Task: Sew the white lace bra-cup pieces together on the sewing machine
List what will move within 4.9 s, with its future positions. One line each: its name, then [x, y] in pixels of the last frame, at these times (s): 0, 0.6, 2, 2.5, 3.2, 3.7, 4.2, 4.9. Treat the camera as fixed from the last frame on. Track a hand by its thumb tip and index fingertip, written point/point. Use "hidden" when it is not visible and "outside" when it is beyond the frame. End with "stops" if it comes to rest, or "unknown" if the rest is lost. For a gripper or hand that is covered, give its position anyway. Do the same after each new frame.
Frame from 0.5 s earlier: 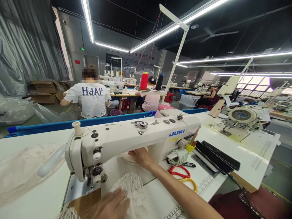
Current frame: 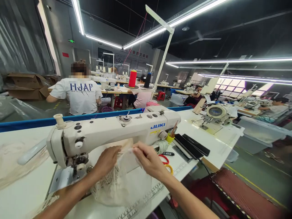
sheer white mesh lining piece: [130, 176] outside outside hidden hidden outside stops
sheer white mesh lining piece: hidden hidden hidden hidden [136, 182] outside outside outside
left hand: [123, 147]/[127, 148] outside unknown
right hand: [135, 150]/[136, 158] outside outside [120, 146]/[120, 144] [134, 159]/[135, 163] outside outside outside

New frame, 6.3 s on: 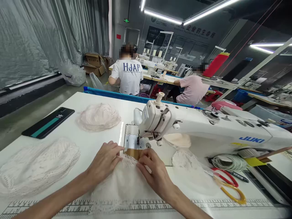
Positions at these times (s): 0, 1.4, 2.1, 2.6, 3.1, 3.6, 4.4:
white lace bra-cup piece: [122, 179] [129, 180] [139, 166] [139, 163] [138, 162] [143, 155] [150, 152]
sheer white mesh lining piece: [120, 189] [128, 187] [140, 171] [140, 168] [140, 167] [145, 162] [150, 159]
left hand: [120, 155]/[125, 153] [121, 158]/[120, 165] [131, 148]/[133, 150] [130, 147]/[135, 145] [132, 148]/[133, 151] [138, 145]/[137, 145] [142, 151]/[143, 156]
right hand: [141, 162]/[140, 166] [143, 163]/[140, 159] [145, 158]/[140, 158] [144, 156]/[139, 155] [143, 156]/[138, 153] [147, 148]/[144, 149] [148, 157]/[147, 159]

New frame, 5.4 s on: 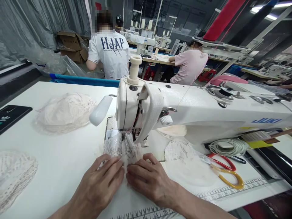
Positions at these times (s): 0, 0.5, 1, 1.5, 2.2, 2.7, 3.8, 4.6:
white lace bra-cup piece: [122, 153] [123, 152] [118, 136] [118, 133] [114, 129] [101, 163] hidden outside
sheer white mesh lining piece: [124, 167] [124, 165] hidden hidden hidden [100, 165] hidden outside
left hand: [118, 173]/[125, 170] [121, 177]/[127, 174] [123, 150]/[127, 149] [122, 148]/[126, 145] [119, 144]/[119, 147] [113, 184]/[114, 182] unknown
right hand: [131, 177]/[131, 179] [127, 185]/[130, 179] [122, 167]/[127, 143] [126, 169]/[128, 147] [126, 156]/[129, 144] [122, 163]/[127, 152] unknown

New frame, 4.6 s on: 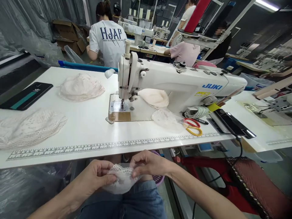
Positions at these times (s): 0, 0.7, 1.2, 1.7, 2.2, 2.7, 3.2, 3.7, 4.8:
white lace bra-cup piece: [121, 177] [121, 174] [124, 175] [123, 177] [124, 179] [126, 187] [124, 186] [126, 184] [122, 180]
sheer white mesh lining piece: [121, 183] [121, 180] [124, 180] [123, 183] [126, 185] [125, 189] [124, 193] [127, 187] [123, 184]
left hand: [122, 176]/[123, 177] [119, 175]/[123, 172] [124, 171]/[122, 179] [121, 171]/[124, 176] [130, 179]/[128, 179] [127, 187]/[126, 190] [131, 185]/[127, 187] [124, 187]/[122, 184] [120, 185]/[123, 176]
right hand: [133, 178]/[130, 175] [128, 177]/[131, 176] [130, 179]/[134, 176] [137, 183]/[133, 177] [130, 181]/[131, 180] [148, 188]/[139, 185] [132, 196]/[132, 187] [132, 188]/[136, 184] [122, 187]/[131, 179]

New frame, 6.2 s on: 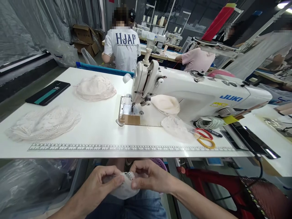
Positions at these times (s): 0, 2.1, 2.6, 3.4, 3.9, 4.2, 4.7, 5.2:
white lace bra-cup piece: [125, 184] [130, 113] [130, 111] [128, 106] [128, 105] [126, 103] [133, 114] [131, 109]
sheer white mesh lining piece: [124, 190] [129, 115] [128, 113] [118, 105] [123, 109] [126, 112] [131, 116] [116, 110]
left hand: [128, 177]/[127, 187] [133, 114]/[134, 115] unknown
right hand: [130, 188]/[133, 182] [139, 118]/[134, 116] [136, 120]/[135, 114] [139, 118]/[136, 114] [135, 120]/[134, 113] [136, 118]/[134, 112] [137, 115]/[136, 111] [138, 116]/[138, 117]

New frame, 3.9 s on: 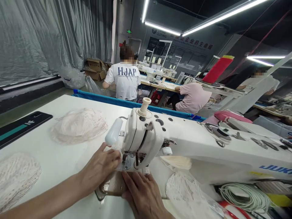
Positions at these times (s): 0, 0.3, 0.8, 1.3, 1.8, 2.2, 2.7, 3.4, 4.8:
white lace bra-cup piece: [115, 158] [113, 154] [120, 176] [118, 164] [119, 164] [119, 164] [116, 160] [116, 158] hidden
sheer white mesh lining piece: [105, 166] [109, 172] [116, 182] [93, 169] [93, 168] [93, 170] [94, 171] [95, 166] hidden
left hand: [119, 160]/[118, 171] [120, 158]/[118, 166] [121, 175]/[121, 178] [125, 181]/[126, 183] [124, 182]/[126, 176] [122, 185]/[126, 179] [128, 188]/[128, 175] [126, 182]/[127, 170] unknown
right hand: [122, 191]/[123, 172] [123, 189]/[122, 170] [125, 185]/[126, 168] [127, 185]/[128, 179] [126, 192]/[127, 183] [127, 193]/[129, 190] [127, 198]/[130, 191] [125, 196]/[127, 177] unknown

